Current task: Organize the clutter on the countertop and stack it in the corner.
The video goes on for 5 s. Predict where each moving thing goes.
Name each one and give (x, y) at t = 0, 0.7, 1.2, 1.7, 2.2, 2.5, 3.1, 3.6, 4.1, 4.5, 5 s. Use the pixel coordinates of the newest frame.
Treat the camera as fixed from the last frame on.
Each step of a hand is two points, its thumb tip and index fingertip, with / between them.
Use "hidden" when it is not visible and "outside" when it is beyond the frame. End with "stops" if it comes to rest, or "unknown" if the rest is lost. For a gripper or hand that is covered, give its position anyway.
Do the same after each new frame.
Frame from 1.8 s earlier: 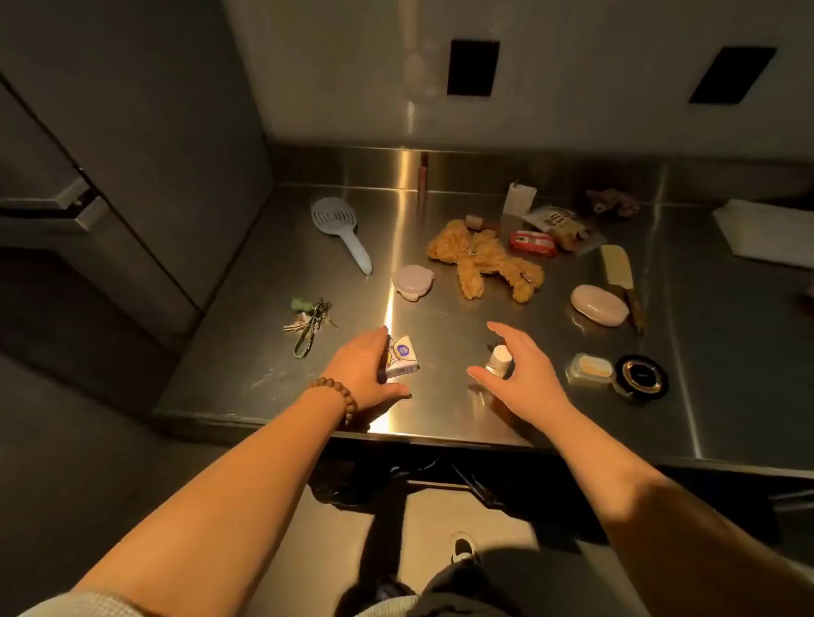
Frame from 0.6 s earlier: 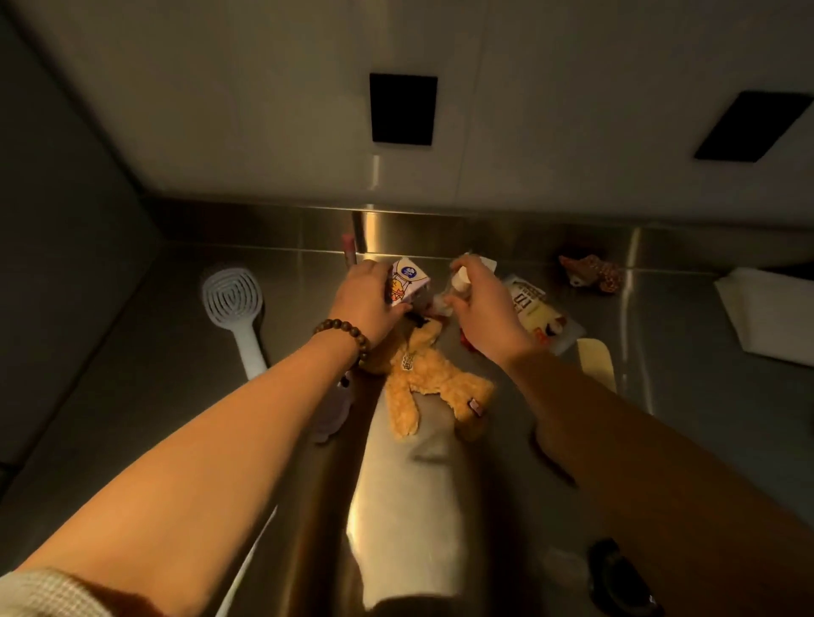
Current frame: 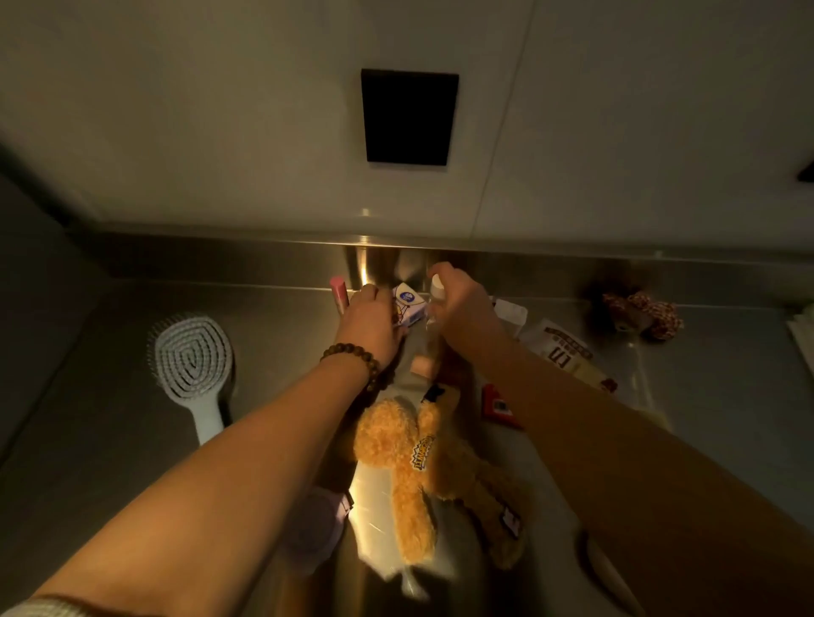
white rectangular container: (510, 315) (493, 321) (474, 297) stops
small brown cosmetic bottle: (427, 366) (443, 373) (440, 328) (425, 345) (438, 322) (419, 312) (412, 315) stops
pink lip gloss tube: (340, 295) (340, 295) (340, 295) (340, 295) (344, 295) (368, 305) stops
brown teddy bear: (439, 464) (439, 464) (439, 464) (439, 464) (439, 464) (439, 464) (439, 464) (436, 466) (553, 403) (589, 317) (590, 336)
left hand: (406, 322)/(391, 292) (431, 371)/(433, 355) (435, 332)/(423, 321) (356, 334)/(329, 309) (352, 297)/(349, 297) (376, 308)/(373, 307) (384, 314)/(363, 301) (418, 491)/(412, 416) (533, 414)/(519, 369) (579, 311)/(566, 280) (591, 364)/(550, 298)
right hand: (431, 299)/(429, 277) (496, 330)/(498, 318) (481, 305)/(478, 287) (425, 362)/(423, 337) (431, 330)/(428, 320) (413, 321)/(419, 311) (399, 332)/(420, 316) (449, 509)/(461, 435) (585, 421)/(594, 376) (633, 328)/(623, 297) (603, 372)/(633, 303)

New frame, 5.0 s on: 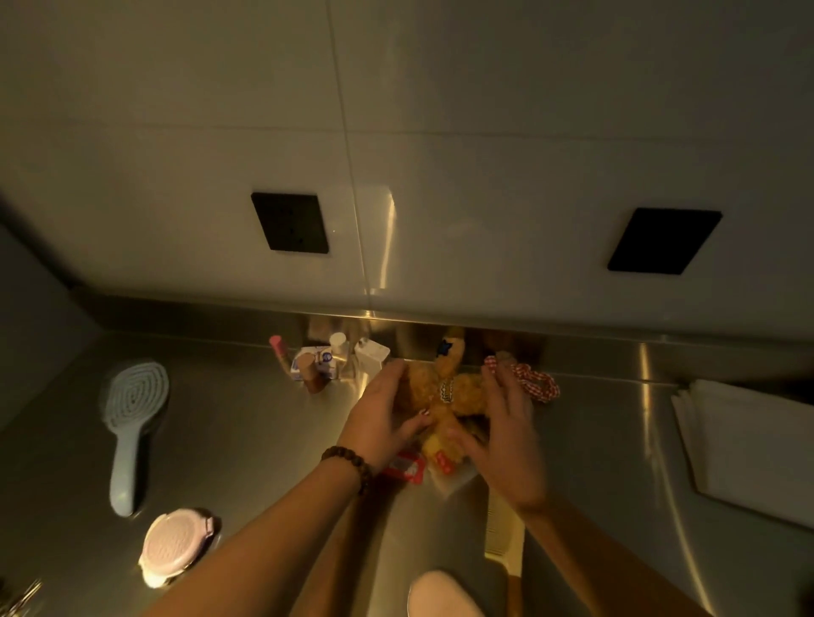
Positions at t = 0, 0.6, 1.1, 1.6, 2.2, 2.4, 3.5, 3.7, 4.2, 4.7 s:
red and white packet: (406, 468) (401, 435) (384, 451) stops
white and yellow snack bag: (444, 458) (415, 405) (427, 417) stops
pink oval case: (443, 598) (443, 598) (443, 598) (436, 604) (282, 439) (259, 429) (351, 404) (350, 412) (339, 410) (339, 410)
yellow comb with wooden handle: (505, 541) (505, 541) (505, 541) (486, 524) (324, 417) (298, 401) (276, 407) stops
left hand: (434, 416)/(409, 357) (402, 440)/(375, 396) outside/(448, 508) outside/(432, 564) (298, 466)/(270, 430) (273, 450)/(242, 414) (355, 431)/(339, 380) (355, 441)/(337, 383) outside outside
right hand: (446, 424)/(479, 365) (418, 443)/(406, 404) (493, 543)/(516, 489) (511, 577)/(529, 573) (369, 437)/(376, 415) (350, 396)/(343, 377) (355, 415)/(350, 376) (354, 426)/(356, 378) outside/(437, 607) outside

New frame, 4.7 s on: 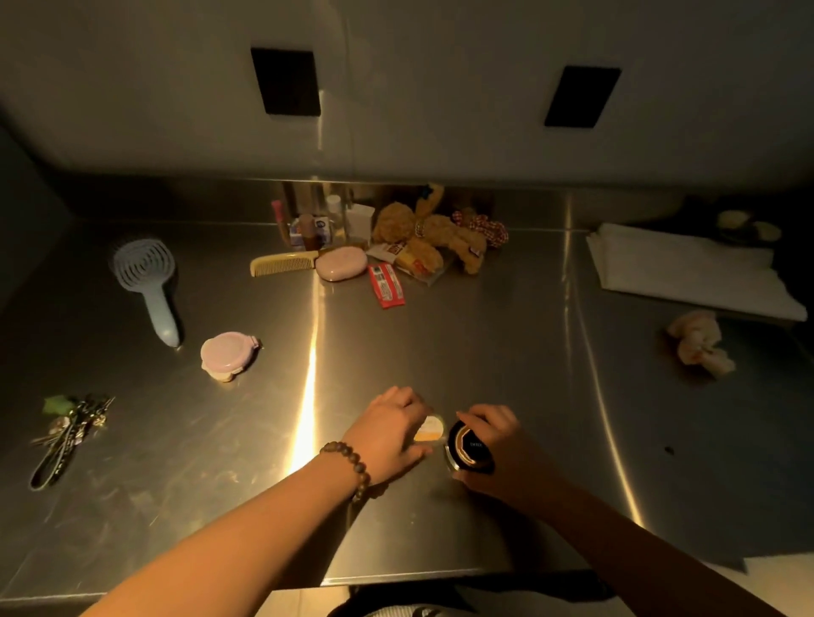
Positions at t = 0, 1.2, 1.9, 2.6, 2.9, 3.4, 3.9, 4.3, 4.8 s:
small clear case with yellow insert: (429, 429) (288, 289) (279, 288) stops
round black compact with gold ring: (469, 447) (316, 293) stops
pale pink scrunchie: (701, 342) (701, 342) (701, 342) (620, 309) (507, 297) (307, 267) (372, 236) stops
left hand: (436, 442)/(435, 407) (306, 307)/(289, 280) (598, 375)/(571, 322) (639, 327)/(607, 266) (495, 301)/(486, 284) (292, 261)/(273, 243) (350, 219)/(354, 212) (364, 250)/(354, 207) (171, 338)/(136, 295)
right hand: (454, 476)/(459, 417) (320, 306)/(319, 269) (631, 379)/(658, 346) (630, 318)/(620, 307) (516, 295)/(512, 288) (317, 260)/(317, 243) (384, 237)/(392, 226) (370, 254)/(387, 230) (191, 365)/(189, 316)

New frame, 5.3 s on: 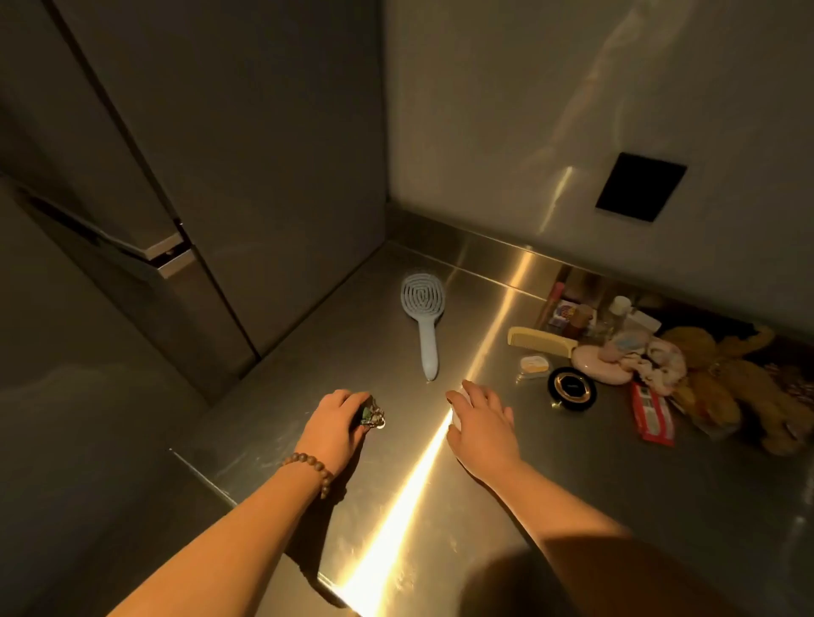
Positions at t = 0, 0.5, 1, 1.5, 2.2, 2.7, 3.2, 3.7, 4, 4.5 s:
keys with green charm and strap: (370, 415) (495, 347) (533, 298) (533, 312) (521, 315) stops
round lilac-pink case: (453, 419) (560, 389) (594, 366) (535, 341) (546, 338) stops
light blue hairbrush: (425, 312) (425, 312) (425, 312) (425, 312) (414, 302) (465, 341) (582, 428) (589, 404) (593, 392) (594, 395)
left hand: (368, 420)/(368, 390) (495, 349)/(497, 324) (544, 301)/(537, 286) (520, 329)/(524, 300) (420, 309)/(422, 302) (458, 355)/(444, 308) (573, 448)/(549, 386) (573, 418)/(547, 356) (573, 408)/(555, 343) (610, 426)/(600, 361)
right hand: (453, 422)/(447, 393) (545, 389)/(552, 358) (582, 367)/(596, 339) (522, 342)/(534, 313) (429, 342)/(443, 311) (516, 372)/(503, 341) (624, 464)/(618, 449) (612, 431)/(643, 399) (609, 422)/(645, 390) (656, 461)/(683, 439)

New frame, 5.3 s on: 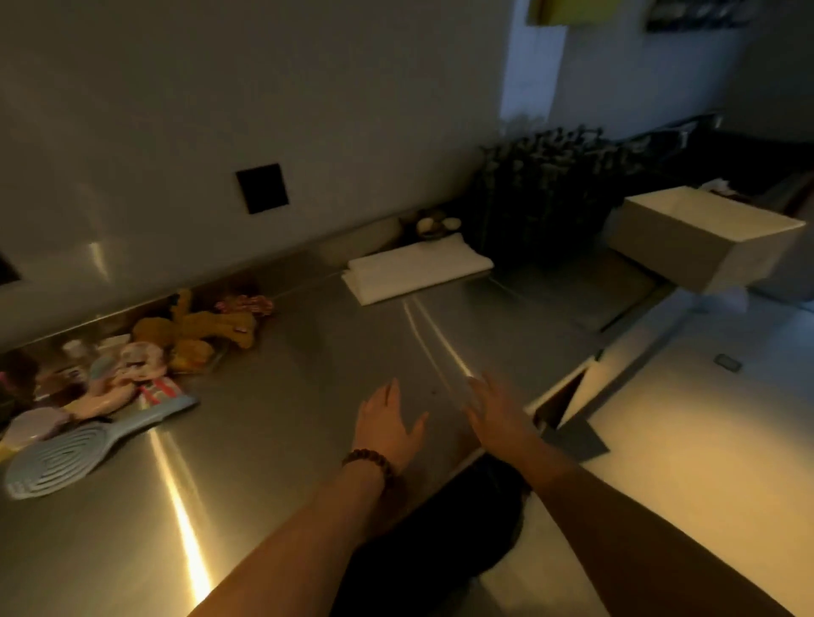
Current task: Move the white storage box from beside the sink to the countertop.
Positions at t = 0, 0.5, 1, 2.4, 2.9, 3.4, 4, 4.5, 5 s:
white storage box: (703, 237) (703, 237) (703, 237) (714, 231) (692, 241) (663, 289) (628, 464) (409, 554) (126, 582)
left hand: (425, 408)/(391, 375) (633, 364)/(597, 336) (681, 264)/(646, 244) (692, 215)/(670, 196) (675, 229)/(640, 217) (657, 279)/(618, 279) (686, 494)/(625, 498) outside outside
right hand: (463, 401)/(471, 374) (654, 373)/(658, 353) (705, 256)/(709, 235) (726, 210)/(718, 192) (705, 215)/(687, 191) (671, 253)/(659, 210) (627, 405)/(568, 353) (401, 489)/(341, 429) (121, 510)/(76, 453)

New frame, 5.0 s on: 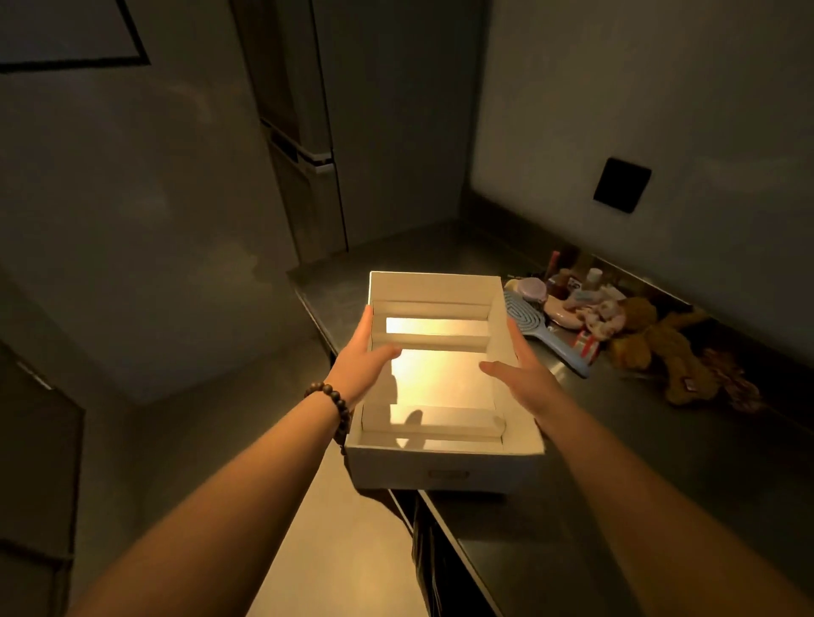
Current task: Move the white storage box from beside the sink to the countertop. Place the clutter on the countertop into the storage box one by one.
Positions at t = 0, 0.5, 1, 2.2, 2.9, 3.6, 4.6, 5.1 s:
light blue hairbrush: (535, 324) (535, 324) (535, 324) (535, 324) (535, 324) (535, 324) (538, 316) (487, 211)
white storage box: (441, 380) (420, 288) (423, 246) (427, 259) (399, 261) (390, 256) (381, 255) (381, 255)
left hand: (402, 341)/(381, 299) (399, 263)/(384, 235) (415, 229)/(409, 203) (383, 229)/(381, 220) (347, 217)/(329, 218) (376, 223)/(351, 197) (521, 325)/(535, 277) (477, 217)/(472, 176)
right hand: (476, 356)/(506, 315) (452, 282)/(469, 247) (453, 253)/(482, 226) (479, 234)/(496, 217) (455, 236)/(471, 225) (449, 243)/(475, 230) (551, 335)/(557, 314) (500, 220)/(511, 214)

